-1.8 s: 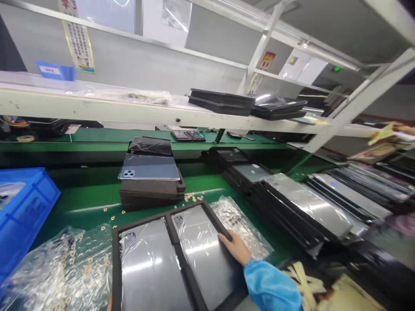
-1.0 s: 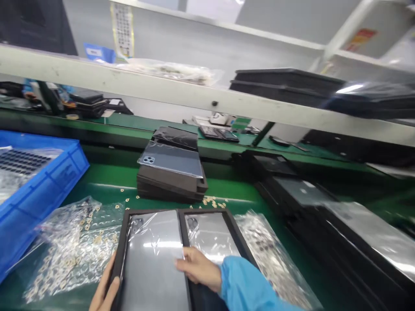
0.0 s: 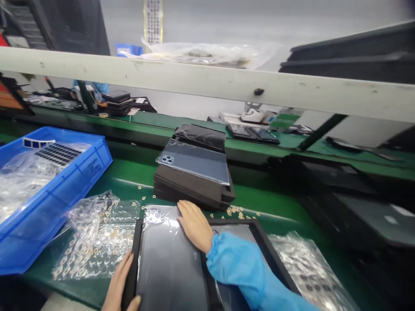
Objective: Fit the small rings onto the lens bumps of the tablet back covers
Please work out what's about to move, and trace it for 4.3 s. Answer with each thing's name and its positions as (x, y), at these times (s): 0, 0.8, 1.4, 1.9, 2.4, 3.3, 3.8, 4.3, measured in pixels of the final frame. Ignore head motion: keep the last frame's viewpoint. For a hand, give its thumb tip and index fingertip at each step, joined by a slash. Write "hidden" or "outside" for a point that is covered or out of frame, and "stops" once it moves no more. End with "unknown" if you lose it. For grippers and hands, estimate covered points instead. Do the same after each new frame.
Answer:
grey tablet back cover: (170, 259) (176, 250) (173, 234) (174, 255) stops
clear plastic sleeve: (167, 226) (179, 234) (179, 228) (169, 244) stops
small black putty lump: (259, 92) (259, 92) (259, 92) (259, 91) (211, 147) (157, 208) stops
right hand: (180, 218)/(174, 207) (178, 225)/(178, 232) (190, 218)/(191, 211) (258, 91)/(253, 87) (220, 146)/(213, 150) (160, 207)/(155, 207) (159, 210)/(157, 212) (160, 210)/(158, 213)

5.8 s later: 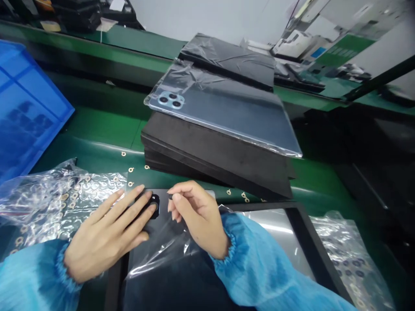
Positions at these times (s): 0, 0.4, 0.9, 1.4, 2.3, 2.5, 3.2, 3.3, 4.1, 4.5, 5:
small black putty lump: (171, 196) (172, 198) (170, 197) hidden hidden hidden (155, 201) (157, 200) (166, 196) (172, 199) (163, 203)
left hand: (147, 233)/(155, 206) (149, 231)/(156, 204) (144, 228)/(154, 210) (145, 230)/(155, 207) (145, 228)/(153, 207) (145, 228)/(154, 206) (145, 228)/(154, 207) (145, 228)/(154, 207) (144, 227)/(153, 206) (118, 256)/(132, 231) (118, 231)/(120, 233)
right hand: (173, 194)/(169, 195) (172, 199)/(165, 198) (169, 199)/(165, 198) (169, 202)/(149, 199) (160, 205)/(151, 208) (159, 202)/(152, 206) (163, 201)/(153, 205) (161, 203)/(151, 207) (171, 196)/(166, 197) (168, 202)/(166, 189) (163, 201)/(163, 206)

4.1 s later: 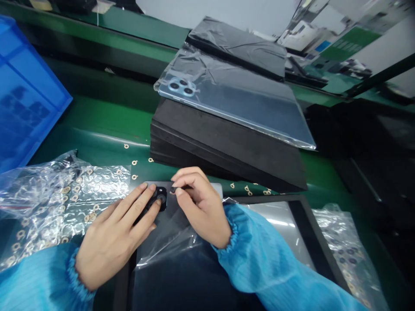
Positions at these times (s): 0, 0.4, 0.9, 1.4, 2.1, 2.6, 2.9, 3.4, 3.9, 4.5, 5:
left hand: (152, 220)/(160, 199) (126, 249)/(140, 224) (126, 224)/(128, 226) (105, 219)/(113, 216) (128, 230)/(133, 220) (137, 226)/(132, 220) (132, 222)/(133, 222) (127, 224)/(127, 225) (159, 201)/(156, 205) (98, 234)/(112, 203) (10, 213)/(24, 208)
right hand: (180, 188)/(175, 189) (177, 194)/(176, 181) (173, 193)/(172, 199) (182, 188)/(181, 207) (169, 185)/(169, 196) (170, 185)/(174, 195) (169, 184)/(173, 194) (163, 185)/(168, 195) (174, 181)/(168, 191) (183, 181)/(177, 191) (182, 185)/(179, 195)

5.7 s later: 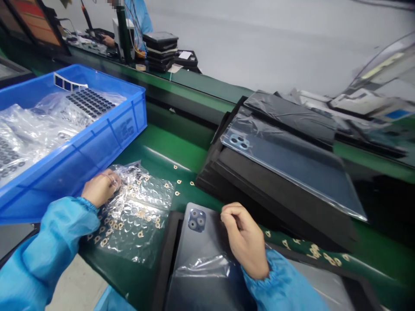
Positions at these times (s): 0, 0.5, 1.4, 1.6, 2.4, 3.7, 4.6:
small black putty lump: hidden hidden hidden hidden hidden (227, 219) (212, 218)
small lens ring: hidden hidden (197, 214) (196, 214) (203, 221) (198, 221) (198, 220)
right hand: (225, 212)/(223, 221) (223, 209)/(219, 206) (225, 212)/(224, 219) (221, 212)/(221, 215) (220, 212)/(221, 215) (228, 223)/(223, 213) (216, 220)/(209, 215)

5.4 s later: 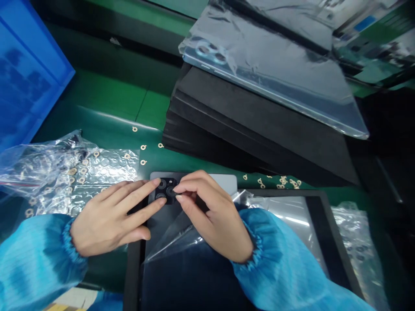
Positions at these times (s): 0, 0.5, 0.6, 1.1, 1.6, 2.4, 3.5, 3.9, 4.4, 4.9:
left hand: (151, 234)/(164, 200) (152, 230)/(163, 198) (152, 230)/(162, 199) (149, 229)/(159, 200) (151, 229)/(158, 201) (148, 225)/(157, 201) (144, 222)/(158, 202) (146, 221)/(159, 201) (151, 225)/(161, 202) (155, 225)/(162, 200)
right hand: (182, 193)/(174, 194) (179, 195)/(171, 196) (178, 194)/(171, 193) (172, 196)/(163, 199) (169, 197)/(158, 203) (169, 195)/(162, 202) (169, 194)/(165, 200) stops

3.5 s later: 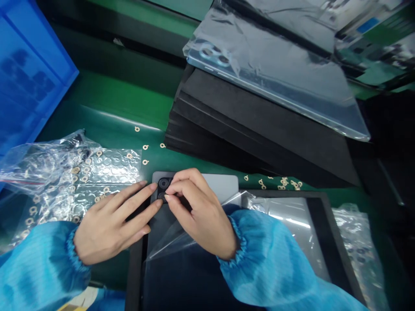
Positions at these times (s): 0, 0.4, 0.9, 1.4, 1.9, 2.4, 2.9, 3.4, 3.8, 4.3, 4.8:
small black putty lump: hidden hidden hidden hidden (170, 198) (169, 201) (171, 204) (179, 191) (184, 186) hidden hidden
left hand: (147, 221)/(160, 201) (149, 220)/(162, 201) (153, 224)/(163, 201) (157, 224)/(164, 199) (150, 210)/(157, 204) (164, 203)/(168, 209) (164, 208)/(161, 222) (161, 206)/(165, 209) (162, 203)/(160, 218) (149, 193)/(156, 198) (155, 197)/(162, 205)
right hand: (171, 193)/(168, 199) (170, 193)/(167, 199) (171, 193)/(168, 199) (172, 191)/(168, 196) (172, 196)/(172, 200) (174, 198)/(177, 204) (178, 202)/(179, 207) (184, 194)/(175, 190) (182, 189)/(182, 184) (187, 187)/(186, 187) (204, 179)/(199, 198)

